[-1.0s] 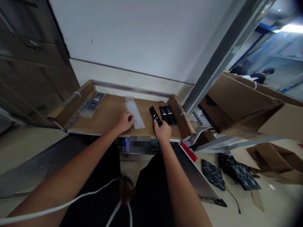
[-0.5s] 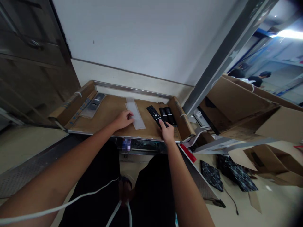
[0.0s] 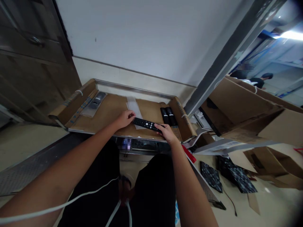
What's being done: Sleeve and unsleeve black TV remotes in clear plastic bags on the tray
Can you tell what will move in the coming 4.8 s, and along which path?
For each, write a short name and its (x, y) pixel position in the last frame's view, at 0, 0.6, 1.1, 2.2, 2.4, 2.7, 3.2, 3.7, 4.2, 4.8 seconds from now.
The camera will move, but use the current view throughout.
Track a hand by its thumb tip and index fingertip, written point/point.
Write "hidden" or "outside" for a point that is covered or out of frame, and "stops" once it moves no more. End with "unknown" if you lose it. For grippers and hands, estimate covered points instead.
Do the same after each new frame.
black TV remote: (148, 125) (147, 123) (147, 122) (147, 120) (145, 120) (145, 120) (139, 124) (130, 136) (126, 135) (122, 132)
clear plastic bag: (134, 112) (135, 109) (134, 107) (131, 104) (131, 104) (131, 104) (119, 105) (119, 113) (112, 116) (119, 118)
left hand: (134, 117)/(135, 117) (135, 117)/(136, 117) (135, 116)/(135, 116) (133, 115)/(134, 112) (133, 115)/(134, 112) (133, 115)/(133, 113) (130, 117)/(131, 115) (122, 125)/(124, 125) (123, 131)/(126, 131) (120, 131)/(122, 129)
right hand: (155, 125)/(154, 128) (154, 123)/(153, 127) (154, 122)/(154, 127) (153, 119)/(150, 123) (150, 119)/(147, 122) (151, 119)/(147, 123) (144, 126)/(142, 123) (137, 136)/(133, 140) (133, 138)/(131, 133) (124, 141)/(126, 131)

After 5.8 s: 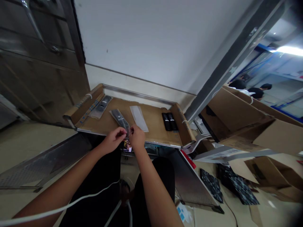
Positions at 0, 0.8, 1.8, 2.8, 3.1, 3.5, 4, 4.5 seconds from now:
black TV remote: (121, 121) (122, 121) (113, 103) (110, 107) stops
black TV remote: (166, 122) (166, 122) (166, 122) (164, 123) (164, 122) (162, 124) (157, 128) (154, 130)
clear plastic bag: (121, 121) (127, 126) (111, 105) (109, 110) stops
clear plastic bag: (139, 119) (139, 119) (139, 119) (139, 119) (140, 119) (139, 118) (135, 113) (138, 113)
left hand: (126, 135)/(126, 134) (126, 120)/(128, 118) (117, 108)/(116, 105) (141, 129)/(138, 125) (142, 129)/(141, 128) (139, 129)/(140, 127) (140, 123)/(140, 124) (141, 123)/(141, 123)
right hand: (131, 130)/(130, 130) (145, 142)/(142, 140) (163, 129)/(165, 125) (164, 126)/(165, 126) (167, 125)/(166, 127) (166, 126)/(163, 128) (163, 129)/(161, 131) (160, 131)/(158, 133)

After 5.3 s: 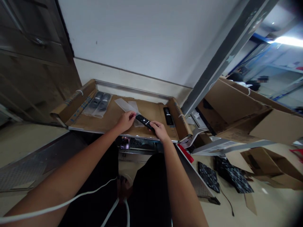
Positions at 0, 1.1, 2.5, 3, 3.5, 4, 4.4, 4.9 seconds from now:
black TV remote: (145, 122) (141, 119) (140, 112) (142, 113) (140, 112) (113, 102) (112, 100) (110, 104)
clear plastic bag: (125, 107) (137, 112) (140, 111) (142, 114) (140, 114) (112, 104) (111, 103) (109, 108)
left hand: (135, 117)/(136, 116) (141, 122)/(142, 121) (139, 123)/(141, 123) (139, 117)/(138, 118) (143, 108)/(145, 109) (119, 111)/(118, 103) (117, 106)/(116, 103) (130, 116)/(130, 113)
right hand: (150, 123)/(148, 124) (148, 121)/(146, 124) (142, 121)/(146, 123) (148, 117)/(146, 124) (142, 125)/(145, 125) (150, 125)/(153, 125) (160, 124)/(165, 119) (168, 118)/(169, 114)

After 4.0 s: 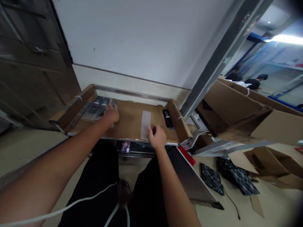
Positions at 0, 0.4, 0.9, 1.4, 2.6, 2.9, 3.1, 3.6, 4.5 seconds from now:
black TV remote: (168, 118) (168, 118) (167, 116) (166, 117) (160, 121) (155, 125) (155, 125) (156, 125) (152, 123)
clear plastic bag: (146, 125) (146, 125) (146, 125) (146, 125) (138, 115) (138, 113) (137, 112) (136, 112) (130, 112)
left hand: (118, 115)/(117, 107) (116, 110)/(115, 107) (129, 120)/(129, 117) (147, 139)/(147, 130) (145, 124)/(145, 125) (143, 124)/(146, 123) (142, 122)/(145, 120) stops
right hand: (150, 128)/(152, 127) (159, 127)/(164, 122) (167, 120)/(169, 116) (164, 123)/(166, 118) (171, 121)/(170, 123) (166, 123)/(165, 124) (167, 123)/(166, 124) (167, 123)/(165, 125) (161, 123)/(158, 127)

